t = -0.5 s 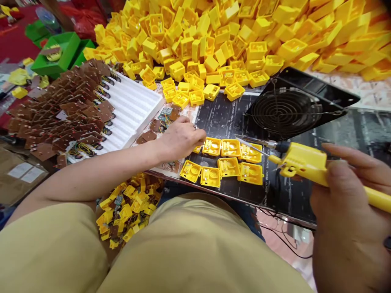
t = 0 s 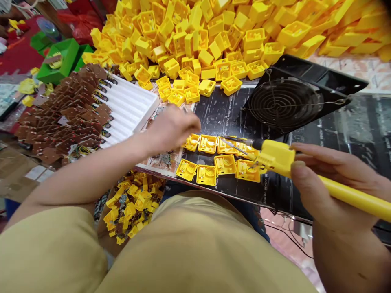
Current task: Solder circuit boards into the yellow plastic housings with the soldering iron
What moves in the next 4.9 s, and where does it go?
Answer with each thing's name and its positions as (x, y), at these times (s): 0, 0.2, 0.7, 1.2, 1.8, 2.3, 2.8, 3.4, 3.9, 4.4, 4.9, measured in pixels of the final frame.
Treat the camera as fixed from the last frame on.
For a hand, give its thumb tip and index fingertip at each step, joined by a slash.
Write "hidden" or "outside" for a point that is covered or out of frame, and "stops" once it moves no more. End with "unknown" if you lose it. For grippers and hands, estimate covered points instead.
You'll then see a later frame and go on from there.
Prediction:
yellow soldering iron: (280, 160) (268, 163) (244, 163) (237, 162) (254, 158) (251, 157) (247, 156) (244, 155) (244, 155) (249, 156) (254, 156)
left hand: (194, 124)/(194, 129) (199, 143)/(196, 145) (198, 141)/(195, 144) (197, 141)/(195, 145) (197, 140)/(193, 145) (201, 134)/(202, 136) (197, 135)/(198, 137) (198, 134)/(200, 138) (197, 135)/(200, 138) (197, 134)/(199, 139) (200, 135)/(199, 137)
right hand: (283, 165)/(302, 145) (269, 173)/(282, 152) (246, 174)/(252, 176) (241, 172)/(247, 174) (257, 172)/(265, 170) unknown

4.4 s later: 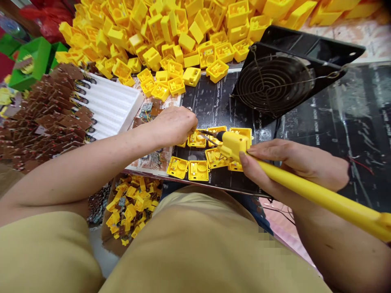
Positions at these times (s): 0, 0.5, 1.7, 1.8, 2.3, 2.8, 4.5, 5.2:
yellow soldering iron: (237, 147) (242, 147) (207, 114) (207, 113) (248, 107) (248, 156) (247, 153) (208, 147)
small green circuit board: hidden hidden (183, 134) (184, 135) (182, 145) hidden (177, 142) (177, 142)
left hand: (185, 129)/(188, 134) (188, 129)/(189, 132) (186, 136)/(182, 132) (187, 140)/(186, 132) (183, 132)/(185, 133) (187, 133)/(186, 135) (121, 114)/(121, 116) (133, 137)/(138, 136)
right hand: (238, 157)/(251, 163) (244, 156)/(251, 134) (182, 137)/(196, 117) (186, 134)/(195, 116) (219, 134)/(226, 124) (255, 173)/(265, 145) (224, 177)/(219, 172) (195, 173)/(189, 164)

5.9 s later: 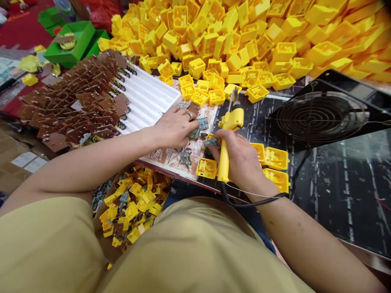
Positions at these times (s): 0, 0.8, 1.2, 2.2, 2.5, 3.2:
yellow soldering iron: (230, 125) (228, 122) (225, 128) (238, 129) (303, 150) (315, 149)
yellow plastic housing: (207, 168) (207, 168) (204, 164) (215, 164) (218, 166) (213, 163)
brown circuit board with wires: hidden hidden hidden (187, 108) (195, 119) (224, 152)
left hand: (187, 135)/(193, 127) (171, 121)/(174, 123) (178, 137)/(193, 127) (186, 120)/(187, 123) unknown
right hand: (213, 145)/(213, 136) (214, 150)/(215, 134) (198, 165)/(209, 143) (211, 170)/(220, 142) (252, 186)/(268, 165) (239, 180)/(263, 174)

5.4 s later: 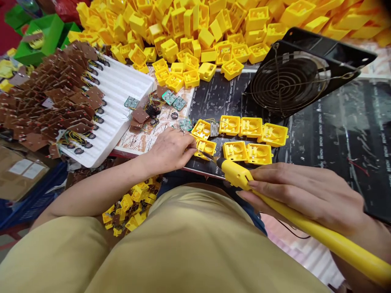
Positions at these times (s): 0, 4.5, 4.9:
yellow soldering iron: hidden (244, 124) (246, 113)
yellow plastic housing: (274, 135) (234, 137) (223, 130)
yellow plastic housing: (259, 154) (259, 154) (219, 151)
left hand: (193, 149)/(191, 150) (141, 191)/(144, 192) (168, 108)/(176, 107)

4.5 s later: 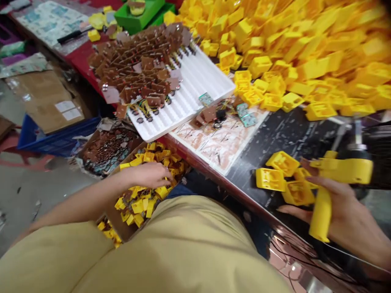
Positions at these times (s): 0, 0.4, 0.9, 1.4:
yellow soldering iron: (339, 172) (374, 166) (355, 183) outside
yellow plastic housing: (305, 177) (297, 164) stops
yellow plastic housing: (298, 193) (290, 183) stops
green circuit board with wires: (249, 120) (252, 120) (294, 41) outside
left hand: (170, 179)/(170, 180) (244, 115)/(249, 117) (319, 46)/(316, 22) outside
right hand: (277, 197)/(298, 177) (282, 189)/(320, 168) (283, 199)/(311, 185) (296, 195)/(349, 181)

